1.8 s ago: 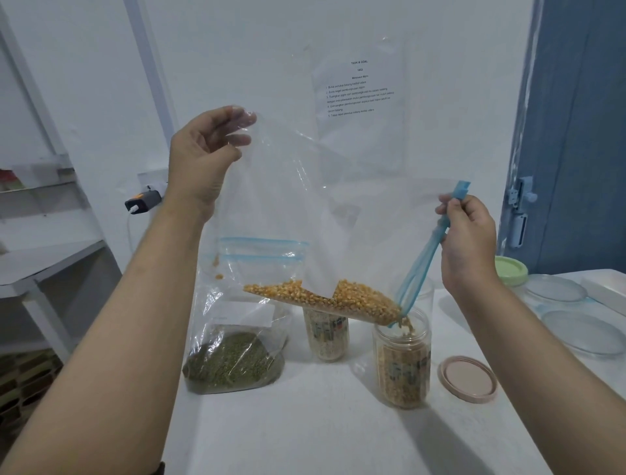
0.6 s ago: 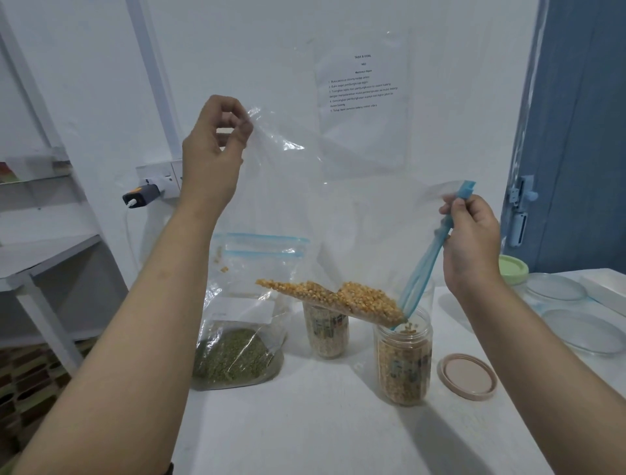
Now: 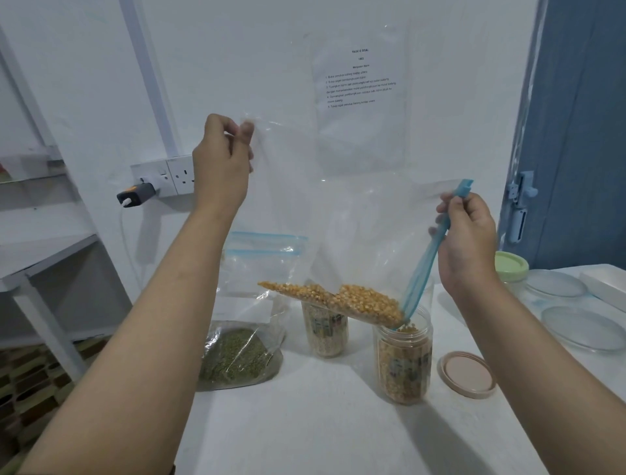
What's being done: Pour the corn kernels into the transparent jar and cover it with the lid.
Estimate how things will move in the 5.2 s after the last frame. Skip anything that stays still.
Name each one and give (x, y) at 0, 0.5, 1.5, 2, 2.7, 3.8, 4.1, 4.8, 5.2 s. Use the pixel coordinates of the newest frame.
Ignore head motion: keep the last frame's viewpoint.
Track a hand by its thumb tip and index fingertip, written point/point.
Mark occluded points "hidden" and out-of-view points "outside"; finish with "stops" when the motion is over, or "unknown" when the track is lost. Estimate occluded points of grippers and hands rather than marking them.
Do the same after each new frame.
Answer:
clear zip bag for corn kernels: (335, 230) (336, 230) (335, 225) (338, 220) (348, 210) (353, 205) (356, 203) (363, 199) (364, 205)
left hand: (245, 118)/(240, 137) (242, 156)/(245, 147) (244, 145)/(243, 144) (260, 130)/(255, 123) (268, 118)/(258, 100) (256, 122)/(265, 125) (261, 108)/(271, 115) (264, 105)/(273, 114) (285, 125)/(272, 139)
right hand: (455, 199)/(441, 195) (454, 201)/(440, 196) (461, 200)/(447, 195) (461, 196)/(446, 191) (473, 203)/(458, 196) (479, 203)/(464, 196) (489, 210)/(475, 203) (500, 219)/(486, 211) (500, 221)/(485, 211)

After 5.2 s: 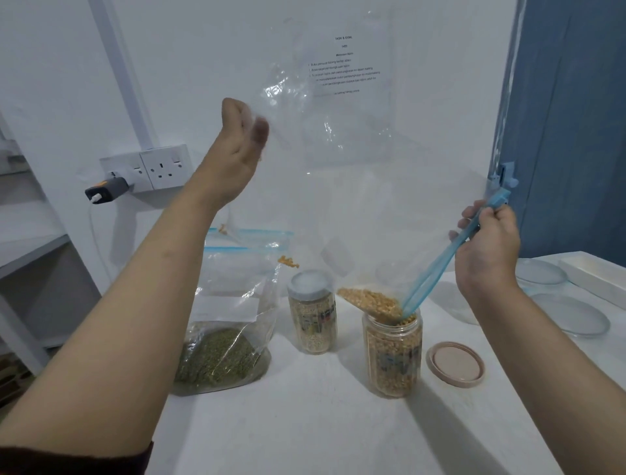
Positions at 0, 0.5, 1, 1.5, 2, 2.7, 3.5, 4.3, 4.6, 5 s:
clear zip bag for corn kernels: (352, 196) (354, 201) (356, 197) (361, 192) (360, 188) (363, 195) (363, 186) (361, 177) (362, 179) (365, 188)
left hand: (267, 111)/(254, 127) (252, 172)/(255, 149) (256, 150)/(257, 154) (256, 135)/(255, 147) (253, 129)/(254, 141) (260, 161)/(271, 158) (246, 165)/(239, 158) (242, 153)/(236, 147) (239, 149)/(234, 144) (245, 168)/(247, 154)
right hand: (487, 210)/(473, 201) (488, 210)/(475, 201) (493, 212)/(480, 205) (493, 214)/(480, 207) (488, 212)/(477, 204) (487, 222)/(479, 213) (486, 217)/(481, 208) (482, 214)/(480, 205) (477, 215)/(477, 206) (474, 211)/(474, 202)

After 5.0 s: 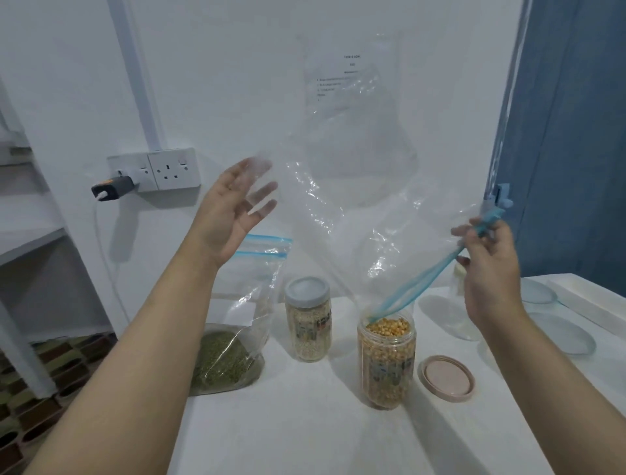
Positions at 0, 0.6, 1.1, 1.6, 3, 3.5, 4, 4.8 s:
clear zip bag for corn kernels: (367, 201) (368, 203) (375, 220) (386, 221) (425, 281) (423, 283) (428, 279) (404, 238)
left hand: (253, 174)/(255, 162) (240, 178)/(243, 179) (298, 214)/(288, 201) (310, 208)/(318, 201) (370, 307)/(366, 257) (369, 301)/(371, 257) (372, 295)/(369, 277) (314, 234)/(322, 234)
right hand: (470, 229)/(470, 220) (486, 243)/(491, 232) (483, 245)/(481, 234) (495, 260)/(496, 251) (488, 274)/(490, 264) (489, 276)/(489, 268) (492, 270)/(493, 262) (470, 212)/(480, 193)

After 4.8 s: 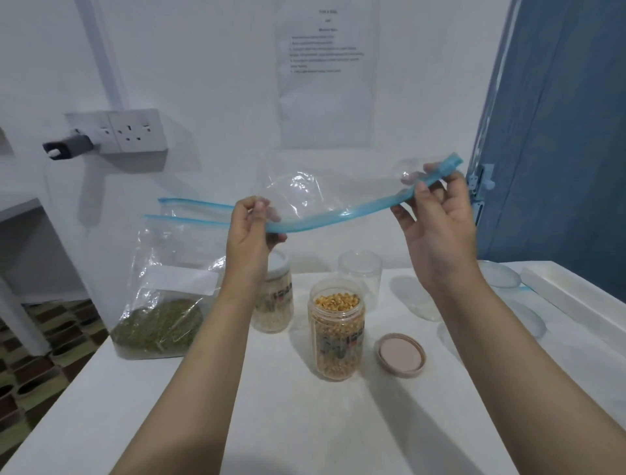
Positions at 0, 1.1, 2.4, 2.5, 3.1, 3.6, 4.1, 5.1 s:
clear zip bag for corn kernels: (347, 211) outside outside outside outside outside outside (543, 327)
long white tray: (579, 304) (579, 304) (579, 304) (579, 304) (579, 304) (584, 291) (581, 235) outside
left hand: (258, 202)/(265, 202) outside (607, 319)/(597, 271) (620, 311)/(601, 262) (569, 303)/(552, 265) (551, 298)/(529, 268) (533, 316)/(514, 298) (565, 305)/(537, 293)

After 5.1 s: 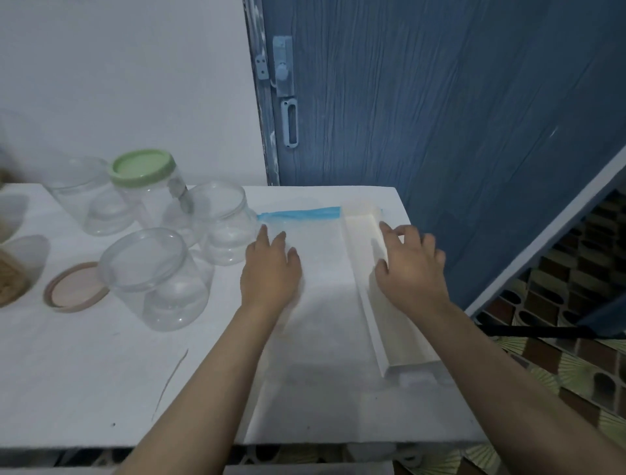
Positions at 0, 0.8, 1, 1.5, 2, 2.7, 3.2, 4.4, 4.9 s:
transparent corn jar: (10, 277) (10, 277) (10, 277) (11, 259) (1, 264) outside outside outside outside
pink lid: (76, 286) (76, 286) (18, 273) outside outside outside outside outside outside
long white tray: (388, 299) (324, 257) (308, 246) (267, 220) stops
left hand: (289, 245)/(279, 228) outside outside outside outside outside outside outside outside
right hand: (386, 255)/(387, 218) outside/(10, 239) (20, 293)/(65, 259) outside outside outside outside outside outside

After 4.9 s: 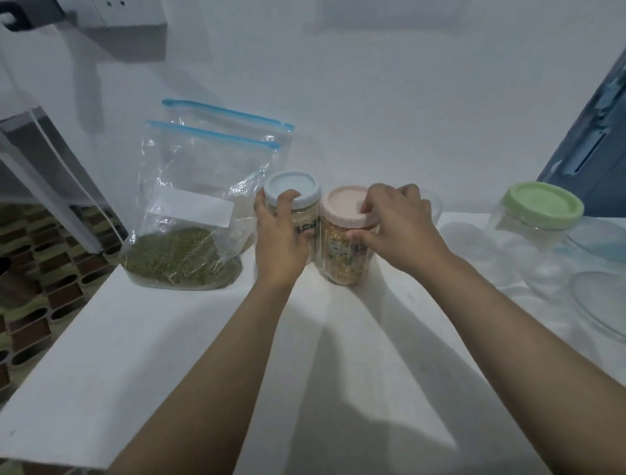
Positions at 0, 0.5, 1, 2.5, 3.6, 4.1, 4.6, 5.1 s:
transparent corn jar: (344, 247) (345, 195) (354, 193) stops
pink lid: (348, 205) (351, 160) (357, 163) stops
grain jar with blue lid: (296, 215) (301, 184) (299, 190) stops
small clear plastic container: (426, 206) (426, 206) (399, 221) (348, 258) (340, 237) stops
clear jar with green lid: (530, 233) (530, 233) (530, 233) (474, 229) (372, 296) (372, 298) (374, 299) (379, 296)
left hand: (305, 232)/(297, 193) (309, 205)/(305, 167) (329, 240)/(317, 212) (345, 259)/(318, 230) (372, 318)/(353, 269) (368, 319)/(352, 271) (369, 320)/(350, 273) (371, 325)/(350, 276)
right hand: (346, 230)/(365, 210) (361, 185)/(358, 170) (401, 207)/(409, 198) (466, 227)/(452, 212) (387, 304)/(404, 278) (403, 286)/(435, 234) (396, 299)/(398, 282) (407, 300)/(409, 285)

